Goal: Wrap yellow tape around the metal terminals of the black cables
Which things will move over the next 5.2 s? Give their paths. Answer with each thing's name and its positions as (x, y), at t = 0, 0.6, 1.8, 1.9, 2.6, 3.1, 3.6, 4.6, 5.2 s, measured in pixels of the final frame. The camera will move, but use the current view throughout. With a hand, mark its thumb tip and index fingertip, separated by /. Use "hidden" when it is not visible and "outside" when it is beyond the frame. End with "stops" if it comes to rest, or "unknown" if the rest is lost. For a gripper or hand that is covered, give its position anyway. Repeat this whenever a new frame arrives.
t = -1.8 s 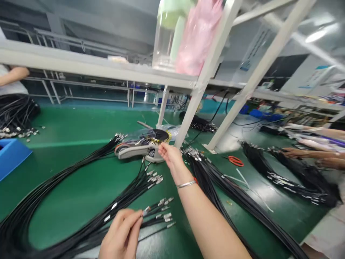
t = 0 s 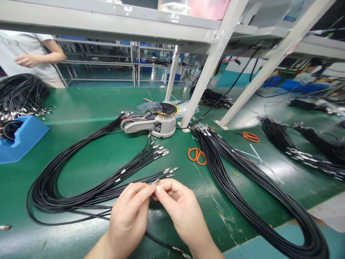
black cable with metal terminal: (154, 184) (150, 183) (149, 185) (149, 185) (149, 191) (156, 202) (162, 214) (167, 204) (161, 204)
piece of yellow tape: (157, 186) (153, 187) (152, 186) (151, 186) (152, 190) (159, 201) (166, 214) (169, 204) (169, 204)
left hand: (146, 193)/(159, 187) (147, 188)/(152, 185) (147, 187)/(151, 192) (149, 187)/(151, 193) (154, 192)/(152, 202) (158, 205)/(157, 212) (153, 213)/(163, 215) (163, 210)/(171, 203) (158, 206)/(163, 208)
right hand: (153, 185)/(155, 194) (153, 183)/(151, 191) (154, 187)/(152, 190) (154, 188)/(152, 191) (155, 191)/(154, 197) (168, 199)/(168, 189) (166, 215)/(162, 211) (169, 201)/(172, 210) (174, 201)/(175, 210)

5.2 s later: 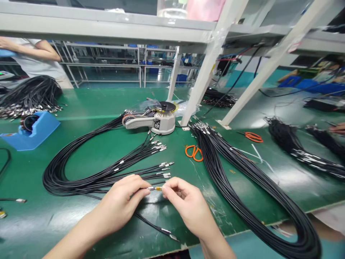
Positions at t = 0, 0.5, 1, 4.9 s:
black cable with metal terminal: (151, 189) (156, 192) (159, 197) (150, 170)
piece of yellow tape: (158, 189) (161, 192) (162, 197) hidden
left hand: (148, 189)/(153, 193) (157, 191)/(156, 200) (159, 197)/(159, 206) (148, 181)/(153, 174)
right hand: (163, 186)/(163, 194) (166, 191)/(166, 199) (166, 195)/(166, 204) (178, 148)/(177, 152)

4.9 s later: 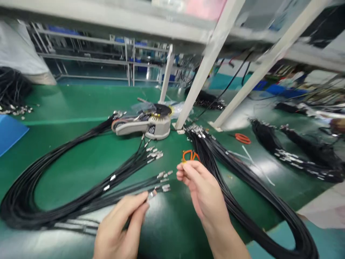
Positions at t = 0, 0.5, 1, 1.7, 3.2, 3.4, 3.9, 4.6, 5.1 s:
black cable with metal terminal: (150, 195) (161, 215) (155, 214) (158, 212) (151, 213) (151, 213) (150, 211) (150, 241) (164, 232)
piece of yellow tape: (183, 162) (168, 221) (160, 217) (162, 219) (154, 212) (154, 213) (152, 211) (153, 238) (167, 229)
left hand: (148, 209)/(154, 201) (155, 222)/(164, 223) (147, 224)/(162, 223) (146, 225)/(165, 216) (150, 214)/(152, 225) (153, 214)/(151, 225) (151, 212)/(150, 226) (155, 242)/outside (165, 229)/(160, 243)
right hand: (180, 162)/(179, 165) (170, 226)/(166, 233) (162, 223)/(158, 229) (160, 221)/(157, 223) (160, 216)/(157, 223) (160, 216)/(157, 223) (158, 214)/(156, 223) (156, 232)/(158, 231) (174, 225)/(172, 226)

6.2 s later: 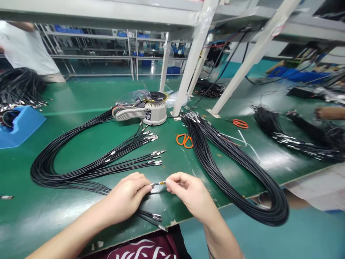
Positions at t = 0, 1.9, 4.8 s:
black cable with metal terminal: (154, 184) hidden (146, 158)

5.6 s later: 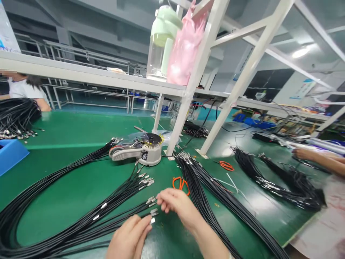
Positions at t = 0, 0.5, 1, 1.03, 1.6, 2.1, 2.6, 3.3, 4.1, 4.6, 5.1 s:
black cable with metal terminal: (151, 220) (148, 219) (145, 217) (145, 217) (144, 224) (144, 222) (145, 222) (145, 220) (143, 217) (143, 223) (141, 224)
piece of yellow tape: hidden hidden (150, 146) (150, 146) (147, 224) (148, 223) (149, 222) (147, 223) (146, 218) (145, 222) (143, 222)
right hand: (157, 190)/(158, 196) (151, 142)/(149, 143) (151, 143)/(150, 144) (152, 145)/(150, 146) (148, 225)/(149, 235) (147, 224)/(149, 234) (147, 222)/(149, 233) (146, 224)/(145, 230) (147, 222)/(145, 227) (146, 227)/(145, 230) (145, 226)/(143, 231)

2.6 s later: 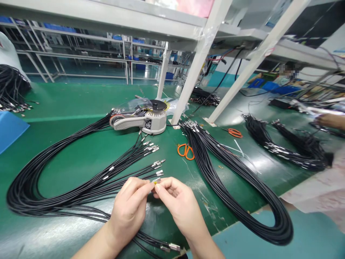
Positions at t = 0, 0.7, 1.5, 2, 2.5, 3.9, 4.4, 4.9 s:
black cable with metal terminal: (153, 183) (152, 180) (150, 179) (150, 183) (148, 184) (149, 192) (159, 194) (151, 198)
piece of yellow tape: (156, 182) (154, 183) (153, 179) (152, 182) (150, 182) (152, 191) (155, 193) (159, 194)
left hand: (146, 189)/(158, 185) (144, 187)/(156, 179) (146, 184)/(151, 180) (149, 181)/(149, 188) (153, 181)/(148, 188) (154, 192)/(148, 202) (159, 193)/(161, 202) (145, 195)/(148, 188)
right hand: (154, 183)/(157, 191) (153, 184)/(153, 189) (154, 183)/(153, 186) (154, 186)/(152, 188) (152, 186)/(151, 189) (156, 190)/(152, 190) (162, 192)/(160, 198) (163, 190)/(162, 195)

